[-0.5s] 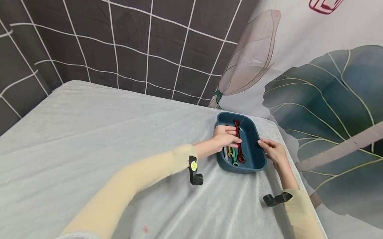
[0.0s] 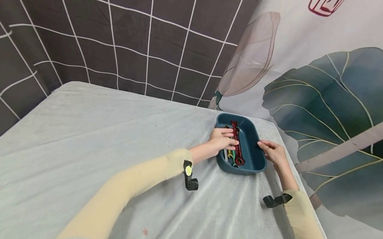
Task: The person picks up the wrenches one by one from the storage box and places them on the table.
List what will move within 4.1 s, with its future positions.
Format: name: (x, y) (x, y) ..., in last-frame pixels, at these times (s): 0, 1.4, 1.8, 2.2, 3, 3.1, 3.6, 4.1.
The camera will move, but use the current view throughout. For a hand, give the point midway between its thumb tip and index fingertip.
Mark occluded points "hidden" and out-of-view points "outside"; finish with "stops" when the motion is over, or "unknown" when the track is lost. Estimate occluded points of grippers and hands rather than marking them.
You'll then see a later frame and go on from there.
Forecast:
dark red combination wrench: (237, 143) (217, 141) (212, 142) (209, 144) stops
left hand: (239, 136) (219, 135) (214, 136) (212, 139) stops

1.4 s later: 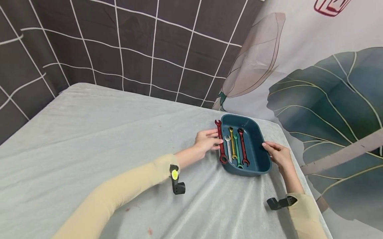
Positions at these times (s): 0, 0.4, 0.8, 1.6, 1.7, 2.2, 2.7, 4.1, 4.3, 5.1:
dark red combination wrench: (221, 142) (216, 142) (213, 145) stops
left hand: (223, 136) (219, 137) (216, 139) (215, 141) (215, 142) (214, 143) (214, 142) (215, 140) (217, 140) (226, 138)

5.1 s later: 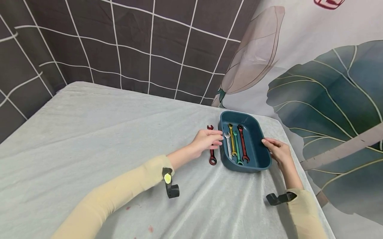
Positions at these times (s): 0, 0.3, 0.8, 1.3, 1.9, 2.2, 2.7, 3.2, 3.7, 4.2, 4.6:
left hand: (226, 136) (230, 137) (236, 139) (242, 137) (245, 135) (247, 135) (248, 135) (249, 134) (250, 136) (250, 137) (251, 139)

